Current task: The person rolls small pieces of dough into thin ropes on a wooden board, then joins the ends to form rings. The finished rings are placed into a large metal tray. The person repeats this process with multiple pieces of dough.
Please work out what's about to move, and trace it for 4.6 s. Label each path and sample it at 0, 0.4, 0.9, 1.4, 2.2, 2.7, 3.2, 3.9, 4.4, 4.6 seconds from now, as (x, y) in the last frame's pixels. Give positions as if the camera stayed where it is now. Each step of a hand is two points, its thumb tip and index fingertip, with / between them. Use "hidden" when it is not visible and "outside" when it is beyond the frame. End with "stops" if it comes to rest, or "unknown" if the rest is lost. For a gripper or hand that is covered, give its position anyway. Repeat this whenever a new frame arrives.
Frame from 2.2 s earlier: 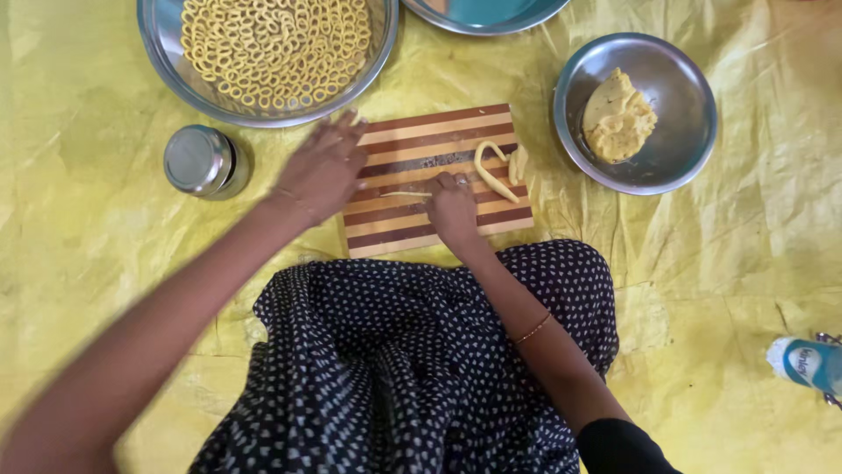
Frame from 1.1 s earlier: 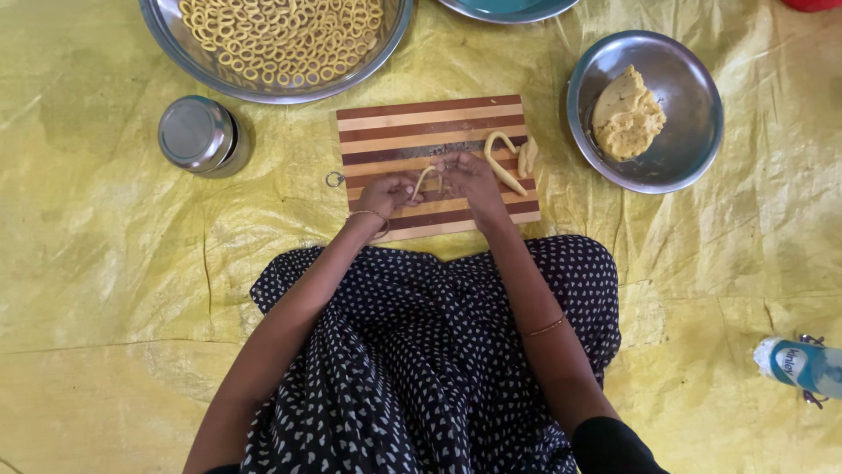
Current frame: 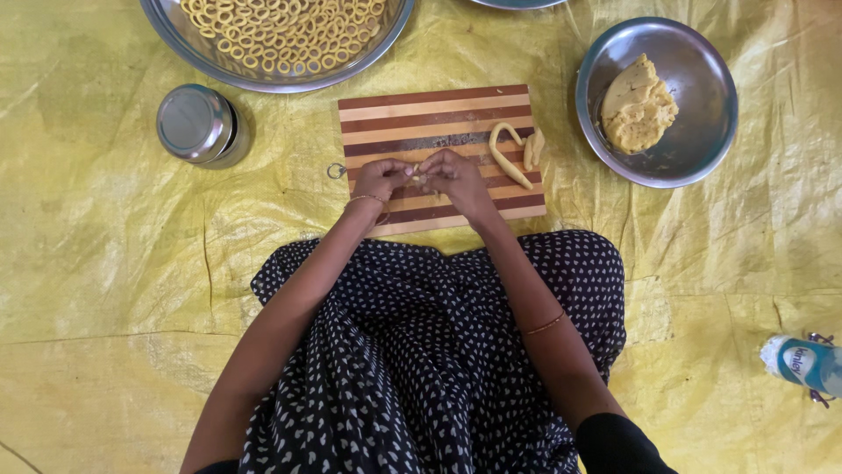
thin dough strand ring: (416, 172) (419, 172) (421, 171) (411, 167) (400, 161) (402, 156) (403, 156) (401, 161) stops
left hand: (411, 172)/(414, 171) (414, 178)/(418, 170) (413, 176)/(412, 171) (405, 163)/(409, 168) (397, 144)/(400, 162) (399, 151)/(404, 158) (401, 158)/(403, 155) (402, 154)/(404, 164) (400, 156)/(405, 159) (405, 165)/(405, 160)

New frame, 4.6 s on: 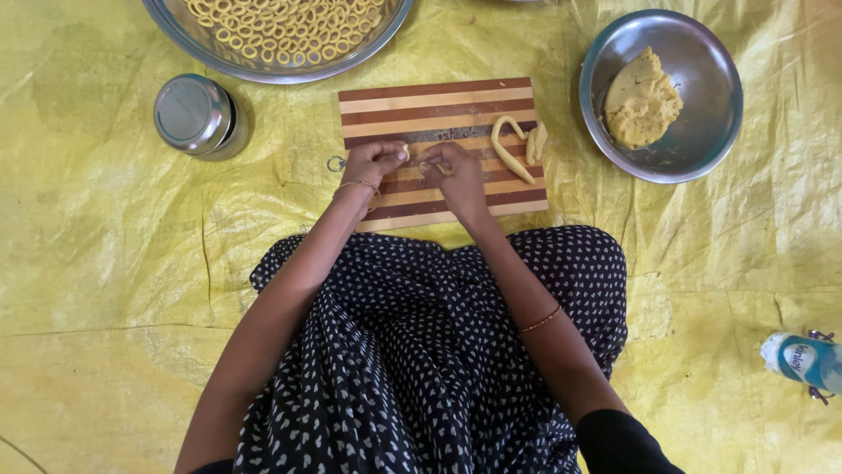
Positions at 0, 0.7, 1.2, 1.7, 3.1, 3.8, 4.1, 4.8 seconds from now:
left hand: (405, 156)/(405, 151) (410, 159)/(411, 155) (408, 159)/(412, 155) (415, 155)/(403, 149) (282, 12)/(264, 6) (360, 31)/(357, 30) (357, 34)/(351, 34) (356, 32)/(358, 31)
right hand: (424, 170)/(423, 160) (417, 167)/(422, 160) (422, 166)/(421, 160) (425, 162)/(426, 156) (420, 99)/(419, 81) (426, 69)/(424, 57) stops

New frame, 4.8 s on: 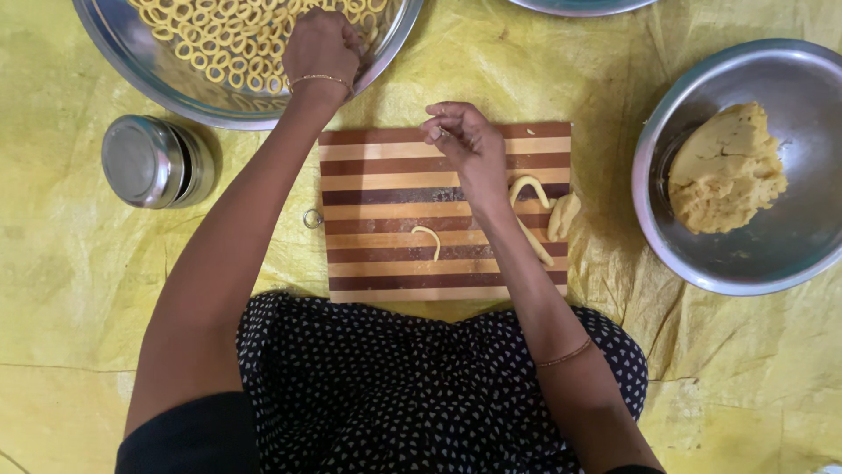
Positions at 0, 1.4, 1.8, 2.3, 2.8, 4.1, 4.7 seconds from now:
thick curved dough rope: hidden (502, 217) (504, 218) (474, 220) (467, 212) (485, 213) (526, 225)
short thick dough piece: hidden hidden hidden hidden hidden (456, 209) (420, 219)
left hand: (350, 45)/(352, 45) (526, 269)/(534, 256) (535, 268)/(532, 252) (435, 222)/(432, 209) (450, 218)/(426, 187) (463, 211)/(461, 199) (427, 225)/(425, 212)

